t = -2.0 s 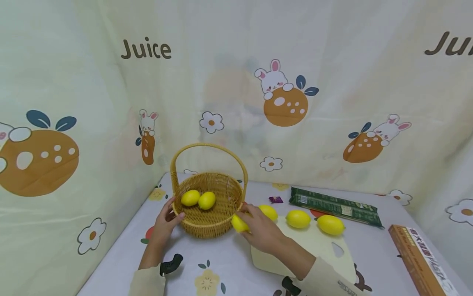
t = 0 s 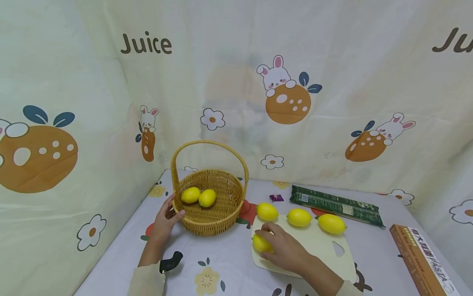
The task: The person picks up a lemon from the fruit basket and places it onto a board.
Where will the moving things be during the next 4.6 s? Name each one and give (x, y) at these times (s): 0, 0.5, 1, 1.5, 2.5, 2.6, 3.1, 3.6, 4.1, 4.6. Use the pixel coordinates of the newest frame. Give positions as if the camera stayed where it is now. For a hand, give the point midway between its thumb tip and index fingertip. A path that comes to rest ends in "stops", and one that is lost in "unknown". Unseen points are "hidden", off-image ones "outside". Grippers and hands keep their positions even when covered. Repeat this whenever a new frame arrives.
right hand: (265, 241) (263, 238) (257, 232) (257, 233) (259, 239) (257, 237) (238, 221) (220, 203) (219, 196) (215, 201)

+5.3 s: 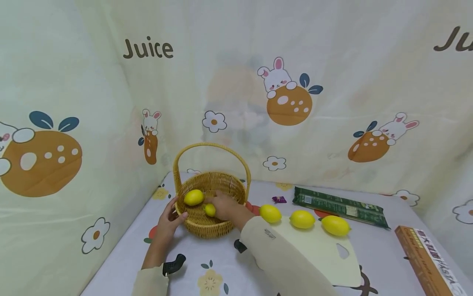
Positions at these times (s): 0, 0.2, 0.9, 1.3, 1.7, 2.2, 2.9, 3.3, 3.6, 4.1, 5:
yellow lemon: (211, 210) (213, 209) (219, 209) (222, 209) (225, 208) (237, 209) (266, 219) (281, 223) (293, 228) (300, 239) (306, 253)
right hand: (216, 204) (219, 205) (226, 206) (228, 206) (231, 206) (241, 208) (269, 219) (282, 223) (293, 227) (301, 237) (307, 250)

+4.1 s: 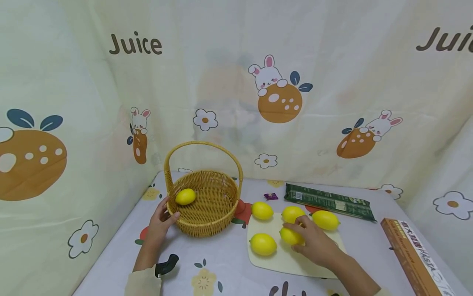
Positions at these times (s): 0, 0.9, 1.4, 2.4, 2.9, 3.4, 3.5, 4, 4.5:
yellow lemon: (292, 235) (297, 248) stops
right hand: (293, 233) (298, 246) (299, 244) (254, 220) (228, 205) (211, 204) (209, 203) (199, 198) (189, 198)

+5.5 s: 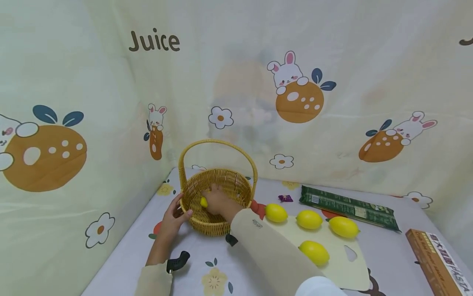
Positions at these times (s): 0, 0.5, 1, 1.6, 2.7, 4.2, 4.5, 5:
yellow lemon: (205, 201) (210, 199) (216, 196) (218, 198) (247, 208) (310, 229) (328, 235) (350, 250)
right hand: (213, 198) (218, 195) (222, 194) (224, 196) (249, 206) (308, 228) (326, 232) (346, 245)

